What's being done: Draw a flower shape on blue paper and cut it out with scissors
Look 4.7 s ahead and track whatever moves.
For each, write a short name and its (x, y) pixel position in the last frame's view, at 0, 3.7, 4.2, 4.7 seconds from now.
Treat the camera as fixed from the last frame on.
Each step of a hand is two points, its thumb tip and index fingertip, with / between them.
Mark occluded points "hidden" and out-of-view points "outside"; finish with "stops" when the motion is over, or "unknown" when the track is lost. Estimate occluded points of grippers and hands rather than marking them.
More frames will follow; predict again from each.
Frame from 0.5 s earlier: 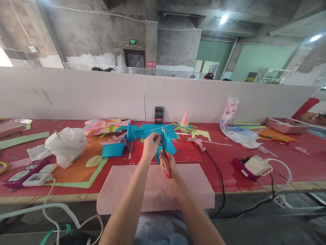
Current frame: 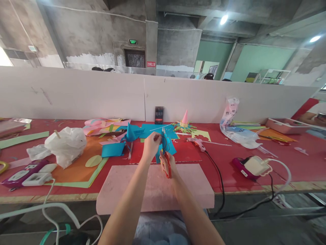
blue paper flower cutout: (162, 140) (159, 141) (153, 140) (154, 151)
blue paper sheet with scalloped cut edge: (170, 145) (168, 147) (162, 145) (162, 145)
left hand: (161, 136)/(162, 138) (159, 135)/(161, 135) (154, 134)/(156, 136) (152, 145)/(152, 145)

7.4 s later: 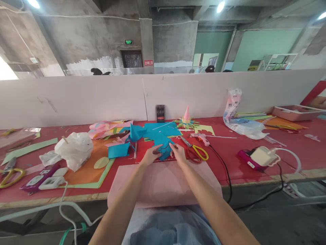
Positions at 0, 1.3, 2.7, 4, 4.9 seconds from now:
right hand: (171, 143)/(171, 149) (166, 147)/(171, 152) (170, 144)/(172, 149) (171, 143)/(171, 144) (168, 147)/(169, 141)

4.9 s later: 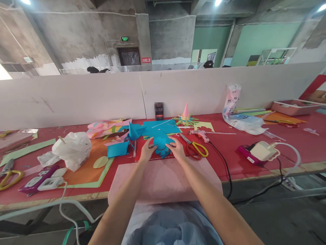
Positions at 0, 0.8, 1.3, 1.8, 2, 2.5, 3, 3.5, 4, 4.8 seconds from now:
blue paper cone: (132, 132) (132, 132) (132, 132) (132, 132) (132, 132) (132, 132) (135, 128) (143, 132) (149, 137) (155, 140)
left hand: (158, 145)/(154, 138) (160, 148)/(159, 149) (157, 146)/(158, 147) (155, 145)/(156, 148) (154, 145)/(155, 148) (147, 140)/(147, 136) (137, 124)/(133, 121) (147, 135)/(140, 127) (154, 141)/(140, 131) (157, 141)/(150, 132)
right hand: (167, 144)/(169, 138) (164, 146)/(167, 149) (166, 144)/(168, 147) (168, 142)/(166, 145) (167, 143)/(167, 148) (170, 143)/(168, 147) (170, 143)/(167, 147) (170, 143)/(167, 146) (170, 144)/(170, 137) (166, 148)/(163, 145)

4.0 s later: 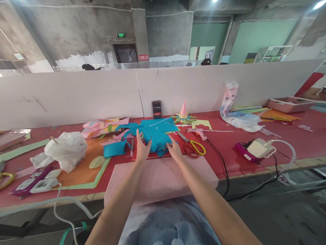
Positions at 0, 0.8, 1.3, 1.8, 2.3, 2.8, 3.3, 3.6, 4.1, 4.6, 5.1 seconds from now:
blue paper cone: (146, 136) (152, 139) (155, 140) (159, 138) stops
left hand: (151, 140)/(137, 130) (154, 140)/(147, 131) (157, 143)/(149, 132) (158, 146)/(152, 135) (151, 147)/(152, 136) (148, 149)/(152, 140) (141, 146)/(144, 140) (151, 145)/(153, 142) (149, 143)/(151, 140) (162, 146)/(153, 135) (160, 148)/(153, 137)
right hand: (167, 143)/(168, 136) (163, 147)/(161, 144) (165, 145)/(162, 143) (168, 145)/(165, 143) (168, 145)/(165, 143) (170, 146)/(165, 148) (172, 145)/(168, 145) (173, 145)/(169, 142) (174, 145)/(170, 143) (170, 147)/(166, 145) (170, 147)/(166, 145)

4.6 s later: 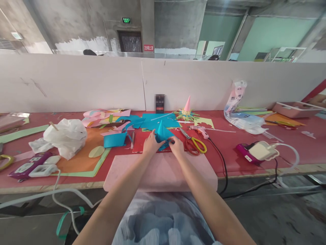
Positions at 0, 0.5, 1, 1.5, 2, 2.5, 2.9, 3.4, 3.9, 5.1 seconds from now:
left hand: (164, 141)/(155, 129) (161, 143)/(155, 131) (162, 145)/(156, 131) (159, 147)/(154, 136) (159, 148)/(156, 137) (155, 150)/(155, 138) (152, 142)/(151, 136) (151, 144)/(152, 140) (153, 147)/(153, 141) (142, 138)/(142, 135)
right hand: (171, 143)/(168, 140) (171, 143)/(168, 141) (171, 143)/(168, 140) (171, 137)/(167, 138) (166, 140)/(164, 133) (160, 144)/(163, 135) (174, 137)/(172, 133) (168, 141)/(167, 140) (168, 143)/(166, 139) (171, 140)/(170, 139)

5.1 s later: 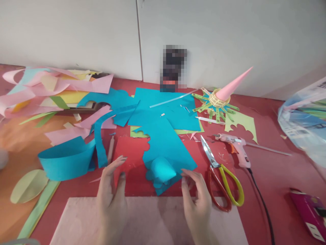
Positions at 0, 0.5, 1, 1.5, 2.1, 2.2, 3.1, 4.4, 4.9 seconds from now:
left hand: (124, 174)/(124, 162) (123, 175)/(124, 165) (124, 175)/(124, 164) (124, 175)/(123, 165) (134, 175)/(137, 168) (136, 176)/(139, 168) (141, 177)/(143, 167) (162, 179)/(158, 152) (161, 178)/(158, 152)
right hand: (186, 181)/(182, 174) (187, 181)/(183, 174) (188, 182)/(185, 175) (188, 182)/(185, 175) (184, 182)/(177, 179) (184, 182)/(178, 178) (180, 183)/(175, 180) (181, 181)/(175, 176) (181, 181)/(175, 177)

